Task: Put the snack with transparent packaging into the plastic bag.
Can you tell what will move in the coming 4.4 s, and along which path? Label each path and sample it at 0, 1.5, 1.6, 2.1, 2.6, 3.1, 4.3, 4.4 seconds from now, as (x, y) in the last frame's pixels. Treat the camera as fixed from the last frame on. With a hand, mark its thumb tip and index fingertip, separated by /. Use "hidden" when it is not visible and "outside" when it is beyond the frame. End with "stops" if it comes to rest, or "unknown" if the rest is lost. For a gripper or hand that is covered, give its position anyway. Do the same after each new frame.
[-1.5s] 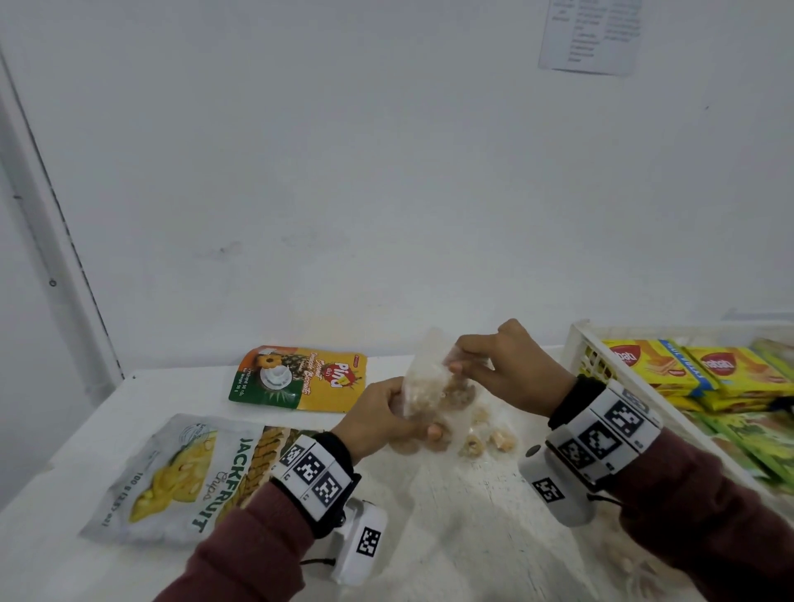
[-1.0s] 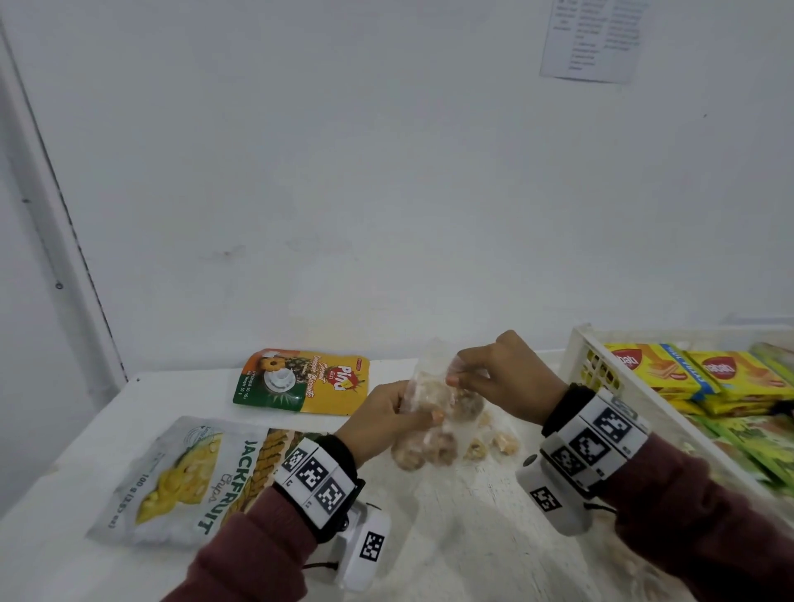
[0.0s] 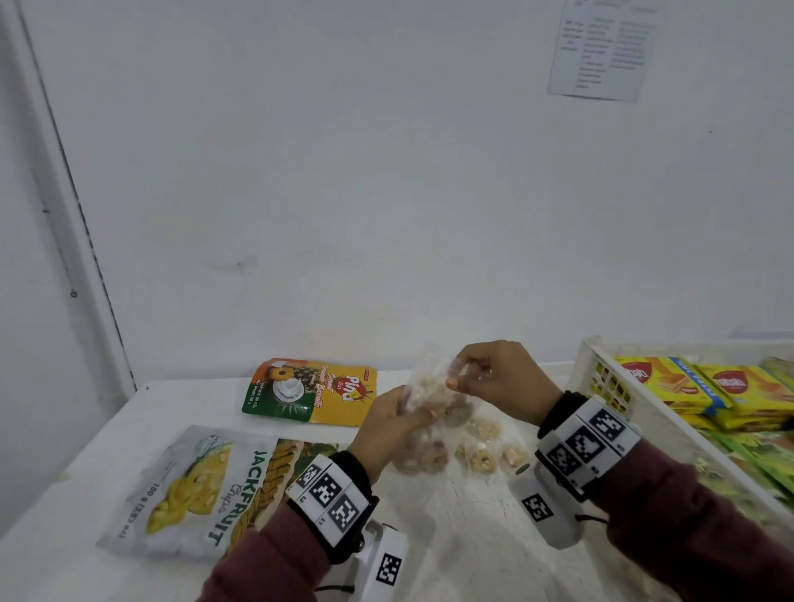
clear zip bag of snacks: (431, 420) (393, 447) (391, 445) (406, 457) (443, 459) (529, 508) (602, 600) (594, 587)
left hand: (443, 410)/(445, 399) (404, 379)/(401, 393) (400, 381)/(399, 393) (418, 398)/(419, 399) (433, 398)/(441, 407) (492, 422)/(490, 439) outside/(566, 527) (584, 586)/(557, 510)
right hand: (441, 381)/(449, 379) (403, 388)/(408, 394) (402, 388)/(406, 395) (423, 398)/(430, 407) (471, 422)/(475, 430) (547, 448)/(563, 464) (636, 580)/(613, 544) (627, 575)/(600, 527)

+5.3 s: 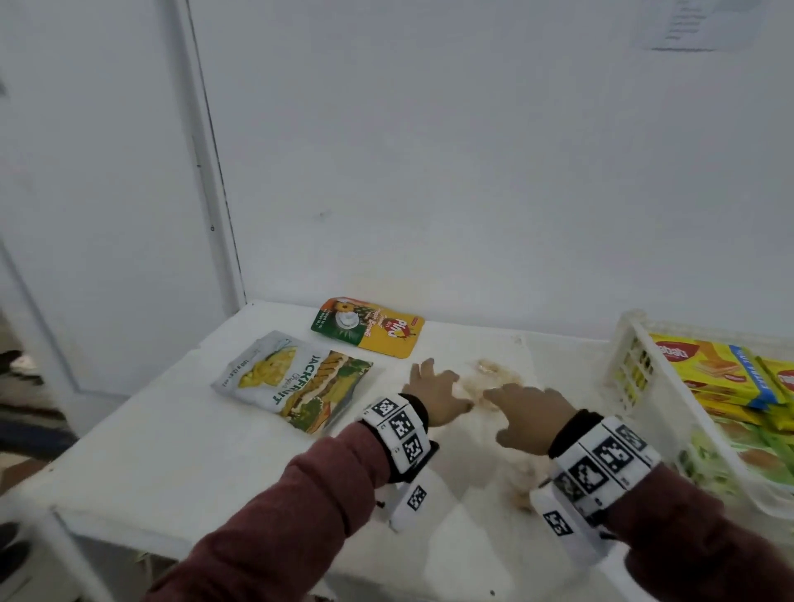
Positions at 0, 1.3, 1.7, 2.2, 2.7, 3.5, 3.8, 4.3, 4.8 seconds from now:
second clear zip bag: hidden hidden (342, 396) (396, 325) (456, 339) (451, 345) (451, 348) (458, 346) (456, 342)
jackfruit chips pouch: (294, 380) (301, 368) (296, 366) (279, 372) stops
small clear-wrapped snack: (488, 401) (488, 401) (488, 401) (488, 401) (488, 401) (488, 401) (489, 403) (497, 396) (462, 314)
left hand: (462, 404)/(443, 373) (294, 374)/(284, 377) (307, 383)/(298, 393) (394, 300)/(383, 319) (439, 321)/(447, 335) (439, 320)/(449, 313) (443, 336)/(454, 318) (441, 329)/(462, 314) (452, 327)/(466, 314)
right hand: (485, 425)/(470, 386) (342, 414)/(330, 394) (364, 390)/(359, 398) (416, 331)/(426, 332) (459, 339)/(476, 334) (487, 388)/(500, 380) (497, 399)/(501, 386) (499, 392)/(498, 380) (475, 305)/(472, 308)

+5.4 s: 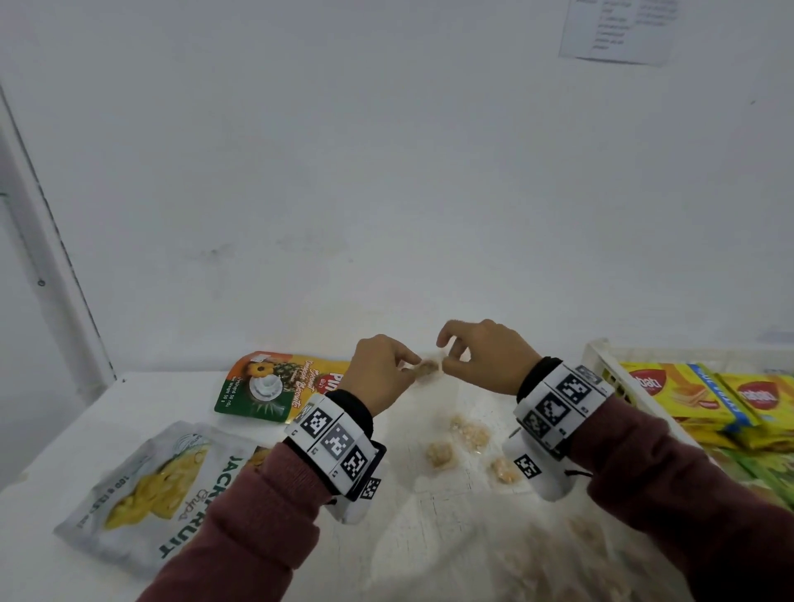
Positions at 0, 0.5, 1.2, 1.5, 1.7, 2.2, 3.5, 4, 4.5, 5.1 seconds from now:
second clear zip bag: (423, 400) (403, 384) (418, 414) (415, 416) (415, 421) (408, 435) (408, 416) (400, 411) (406, 414) (401, 428)
small clear-wrapped snack: (424, 370) (396, 409) (410, 437) (414, 446) (419, 456) hidden hidden hidden hidden hidden
small clear-wrapped snack: (439, 454) (439, 454) (521, 440) (492, 386) (469, 346) (419, 391) hidden hidden hidden hidden
small clear-wrapped snack: (504, 470) (504, 470) (504, 470) (504, 460) (484, 348) (430, 391) hidden hidden hidden hidden
small clear-wrapped snack: (475, 436) (475, 436) (475, 436) (475, 436) (475, 436) (475, 436) (472, 437) (459, 391) (442, 388) (414, 384)
small clear-wrapped snack: (457, 423) (457, 423) (457, 423) (457, 423) (457, 423) (457, 423) (457, 423) (457, 423) (444, 392) (428, 382)
left hand: (410, 360)/(419, 356) (383, 344)/(393, 337) (395, 368)/(411, 356) (392, 383)/(408, 364) (390, 388)/(406, 365) (401, 390)/(412, 363) (392, 377)/(401, 356) (384, 373)/(397, 355) (382, 379)/(394, 359) (388, 384)/(397, 362)
right hand: (441, 358)/(438, 349) (452, 460)/(440, 434) (497, 444)/(521, 439) (498, 448)/(506, 431) (465, 342)/(479, 338) (413, 389)/(411, 375) (463, 447)/(474, 412) (456, 404)/(442, 398) (434, 392)/(426, 382) (413, 380)/(394, 369)

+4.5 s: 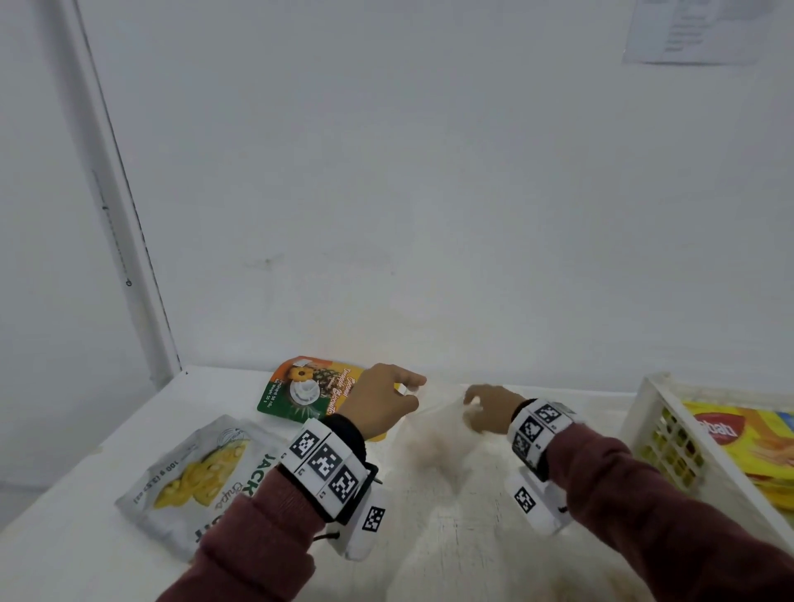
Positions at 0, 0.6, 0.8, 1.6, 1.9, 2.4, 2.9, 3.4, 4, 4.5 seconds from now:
second clear zip bag: (433, 434) (425, 448) (425, 455) (426, 452) (424, 453) (423, 442) (433, 411) (440, 413) (439, 406) (444, 408)
small clear-wrapped snack: (473, 412) (439, 406) (439, 414) (437, 407) hidden hidden hidden hidden hidden hidden
small clear-wrapped snack: (474, 416) (449, 405) (449, 412) (448, 406) hidden hidden hidden hidden hidden hidden
left hand: (410, 396)/(424, 376) (415, 402)/(427, 379) (417, 404)/(428, 380) (417, 407)/(433, 393) (419, 407)/(433, 396) (423, 388)/(433, 377) (446, 456)/(452, 414) (440, 439)/(437, 436) (448, 449)/(434, 426) (448, 443)/(449, 437)
right hand: (468, 414)/(461, 401) (440, 400)/(423, 387) (445, 404)/(420, 387) (431, 403)/(431, 397) (431, 399)/(424, 396) (433, 427)/(425, 409) (451, 366)/(439, 371) (447, 402)/(439, 395) (445, 400)/(440, 383) (453, 390)/(437, 388)

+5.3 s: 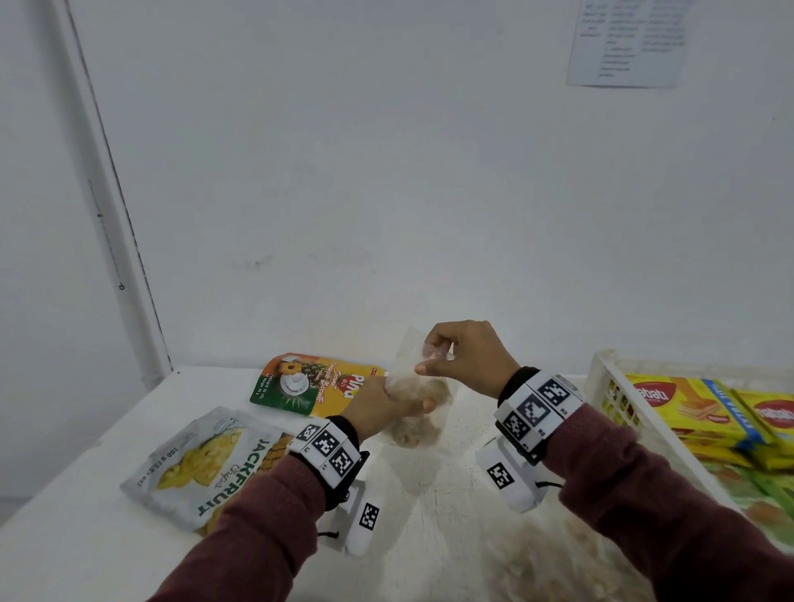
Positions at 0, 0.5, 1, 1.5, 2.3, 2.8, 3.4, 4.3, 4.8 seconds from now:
second clear zip bag: (418, 391) (413, 388) (409, 411) (403, 416) (371, 409) (359, 420) (347, 428) (416, 531) (440, 524)
left hand: (431, 405)/(422, 400) (428, 406)/(411, 399) (397, 368)/(402, 376) (395, 365)/(394, 371) (362, 356)/(364, 365) (343, 358)/(340, 369) (329, 368)/(324, 380) (407, 442)/(395, 429) (455, 542)/(439, 484)
right hand: (410, 366)/(427, 358) (412, 363)/(428, 359) (404, 371)/(409, 348) (399, 372)/(404, 374) (390, 371)/(395, 374) (386, 376)/(393, 382) (390, 388)/(394, 397) (501, 477)/(519, 449) (506, 543)/(513, 495)

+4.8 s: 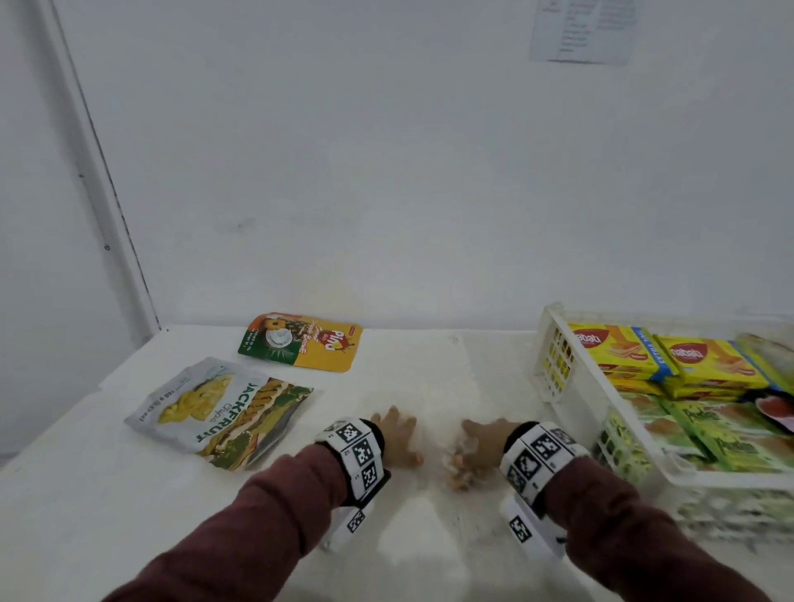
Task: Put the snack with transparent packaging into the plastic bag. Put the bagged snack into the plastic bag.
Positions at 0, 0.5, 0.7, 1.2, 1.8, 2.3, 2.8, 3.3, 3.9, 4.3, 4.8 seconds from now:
second clear zip bag: (407, 444) (393, 426) (393, 426) (393, 426) (393, 426) (393, 426) (393, 426) (398, 418) (393, 396) (397, 404) (404, 335)
jackfruit chips pouch: (221, 411) (221, 411) (221, 411) (236, 410) (293, 342) (317, 350) (329, 349) (324, 343) (324, 336) stops
left hand: (419, 457)/(407, 416) (387, 368)/(380, 359) (277, 356)/(265, 346) (191, 409)/(177, 399) (287, 305)/(294, 295) (290, 326)/(307, 319) (305, 357)/(325, 321) (300, 356)/(318, 318) (294, 341)/(309, 314) (302, 338)/(316, 309) (306, 341)/(321, 311)
right hand: (460, 456)/(469, 422) (437, 396)/(457, 369) (369, 383)/(380, 381) (265, 419)/(278, 403) (317, 338)/(292, 338) (316, 388)/(310, 381) (396, 375)/(382, 376) (390, 380)/(386, 367) (388, 376)/(381, 361) (389, 418)/(386, 387) (431, 335)/(410, 323)

